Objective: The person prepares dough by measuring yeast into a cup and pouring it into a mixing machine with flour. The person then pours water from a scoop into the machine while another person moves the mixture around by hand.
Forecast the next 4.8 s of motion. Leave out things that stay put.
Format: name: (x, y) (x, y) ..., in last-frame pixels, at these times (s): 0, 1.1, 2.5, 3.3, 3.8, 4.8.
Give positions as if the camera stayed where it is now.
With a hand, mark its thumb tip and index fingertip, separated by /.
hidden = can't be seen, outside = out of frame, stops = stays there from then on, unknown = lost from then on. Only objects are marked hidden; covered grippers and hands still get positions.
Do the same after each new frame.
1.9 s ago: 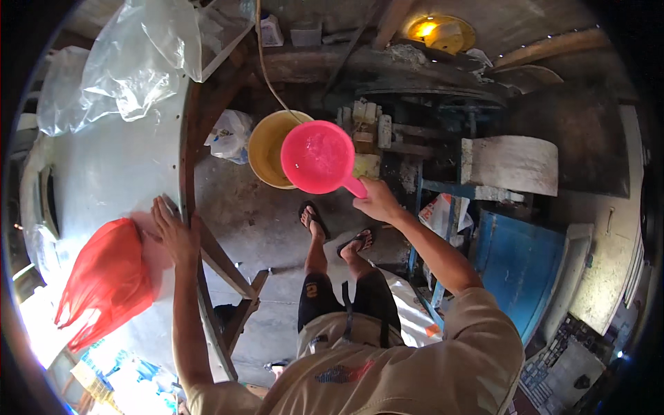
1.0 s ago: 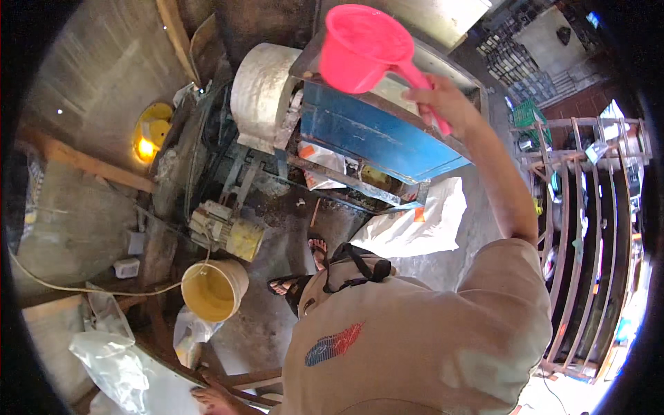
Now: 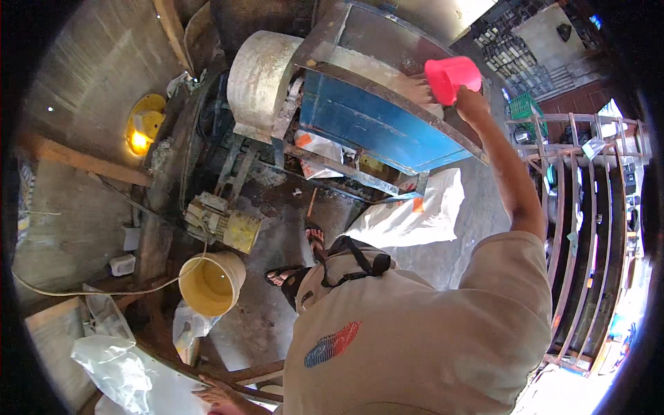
pink plastic water scoop: (452, 80) (206, 291) (222, 280) (205, 289) (201, 294) (278, 89)
left hand: (202, 377)/(190, 390) (215, 374)/(199, 393) (216, 376)/(199, 396) (215, 376)/(197, 394) (214, 378)/(196, 393) (207, 374)/(193, 389)
right hand: (462, 97)/(462, 93) (226, 284)/(218, 283) (233, 275)/(231, 269) (223, 278)/(219, 276) (222, 278)/(216, 277) (350, 141)/(351, 129)

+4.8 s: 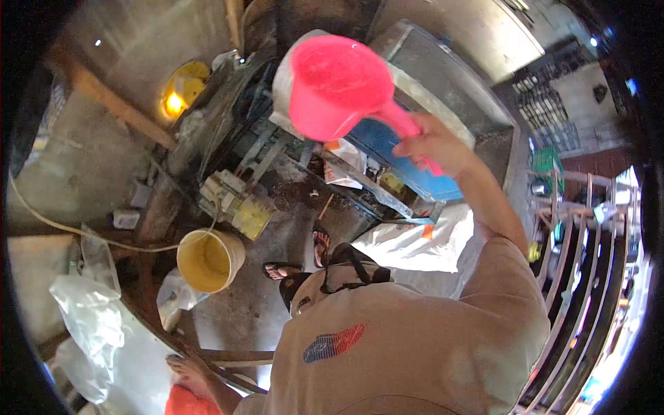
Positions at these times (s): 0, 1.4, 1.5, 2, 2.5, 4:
pink plastic water scoop: (340, 87) (496, 120) (504, 112) (404, 69) (203, 264) (215, 258)
right hand: (395, 150)/(396, 140) (500, 136)/(506, 133) (508, 138)/(513, 131) (399, 134)/(410, 120) (226, 265)/(219, 257) (230, 254)/(230, 251)

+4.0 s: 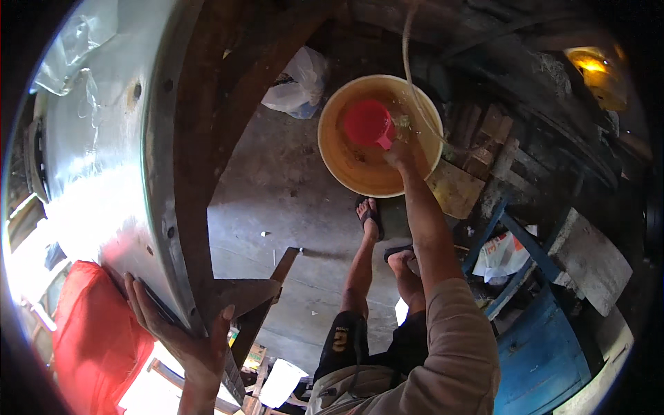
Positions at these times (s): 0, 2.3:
pink plastic water scoop: (368, 123) outside
left hand: (223, 309)/(135, 286) (196, 200)/(135, 179)
right hand: (385, 152)/(387, 147) outside

